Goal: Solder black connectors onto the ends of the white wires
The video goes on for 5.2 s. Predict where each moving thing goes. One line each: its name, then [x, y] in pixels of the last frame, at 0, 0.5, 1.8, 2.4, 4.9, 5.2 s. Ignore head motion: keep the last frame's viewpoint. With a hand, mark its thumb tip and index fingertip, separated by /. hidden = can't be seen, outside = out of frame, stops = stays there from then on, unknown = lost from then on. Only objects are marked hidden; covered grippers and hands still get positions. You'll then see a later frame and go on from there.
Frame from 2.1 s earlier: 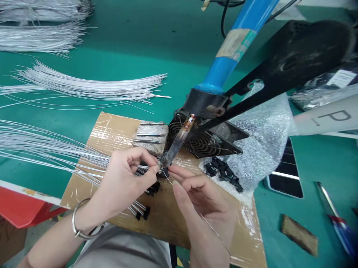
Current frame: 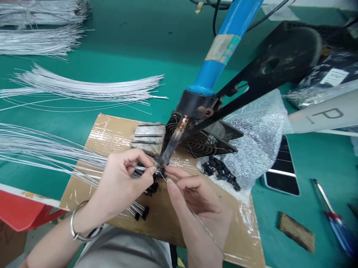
thin solder wire: [195, 215] [194, 215] [191, 216] [191, 215] hidden [180, 239]
pair of white wires: hidden hidden hidden hidden [57, 165] [78, 183]
left hand: [154, 168]/[153, 172] [154, 170]/[154, 175] [153, 170]/[153, 175] [154, 171]/[153, 177] [66, 160]/[64, 167] [104, 191]/[97, 201]
right hand: [169, 179]/[173, 193] [169, 179]/[173, 193] [168, 180]/[169, 192] [167, 180]/[170, 190] [225, 202]/[210, 202] [162, 232]/[152, 235]

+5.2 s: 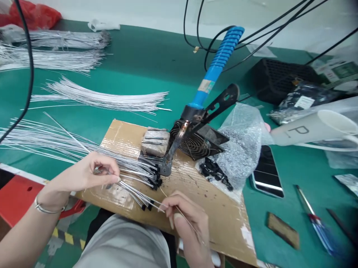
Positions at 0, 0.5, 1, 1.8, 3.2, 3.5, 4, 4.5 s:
thin solder wire: [183, 215] [179, 212] [189, 200] [185, 203] [186, 201] stops
left hand: [122, 177]/[115, 186] [139, 194]/[147, 183] [158, 188]/[154, 198] stops
right hand: [170, 207]/[160, 215] [162, 200]/[162, 213] [195, 192]/[168, 197] [164, 190]/[161, 190] [168, 188]/[162, 193] stops

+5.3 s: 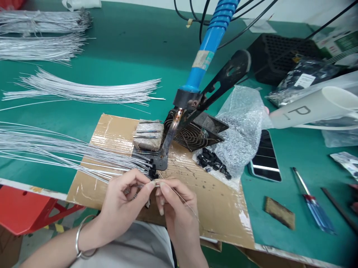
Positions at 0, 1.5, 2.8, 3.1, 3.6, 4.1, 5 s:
thin solder wire: [181, 198] [184, 201] [183, 199] [183, 199] [181, 201] [239, 207] [198, 202]
left hand: [152, 182]/[150, 195] [149, 181]/[150, 192] [149, 186]/[150, 199] [150, 186]/[151, 196] [150, 182]/[150, 193] [145, 178]/[147, 180] [147, 175]/[148, 180]
right hand: [162, 184]/[157, 185] [158, 186]/[155, 189] [160, 188]/[158, 197] [161, 188]/[158, 194] [160, 186]/[156, 189] [211, 168]/[213, 169] [168, 175]/[167, 178]

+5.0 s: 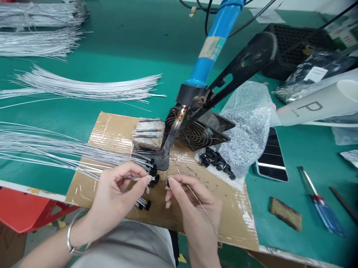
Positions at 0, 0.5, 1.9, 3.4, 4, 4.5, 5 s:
thin solder wire: [201, 206] [195, 204] [194, 209] [196, 193] [194, 194] stops
pair of white wires: [88, 170] [94, 170] [96, 162] [98, 154] stops
small black connector: [167, 182] [160, 181] [161, 169] [163, 162] stops
left hand: [147, 177]/[148, 182] [151, 180]/[151, 186] [155, 168]/[154, 173] [157, 158]/[156, 161] stops
right hand: [169, 176]/[168, 180] [164, 176]/[162, 178] [177, 180]/[177, 195] [175, 169]/[178, 182] stops

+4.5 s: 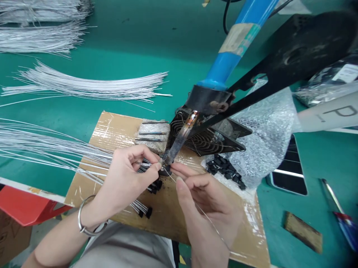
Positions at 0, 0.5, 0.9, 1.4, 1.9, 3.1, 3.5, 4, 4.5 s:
right hand: [179, 177]/[181, 191] [178, 177]/[180, 192] [178, 176]/[179, 191] [178, 177]/[179, 191] [176, 176]/[176, 191] [174, 178]/[175, 189] stops

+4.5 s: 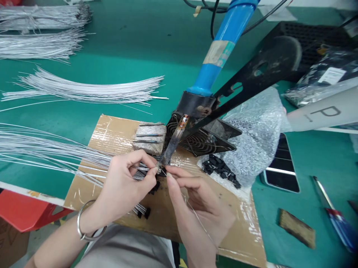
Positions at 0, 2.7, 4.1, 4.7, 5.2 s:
thin solder wire: [194, 213] hidden hidden [184, 229] [192, 215]
pair of white wires: hidden [60, 174] [92, 181] [94, 181] [95, 168]
left hand: [155, 169]/[155, 174] [60, 172]/[57, 181] [102, 182]/[98, 194] [109, 189]/[105, 198] [41, 119]/[30, 136]
right hand: [170, 176]/[170, 187] [233, 238]/[202, 205] [179, 204]/[162, 206] [155, 209]/[160, 225] [171, 201]/[172, 216]

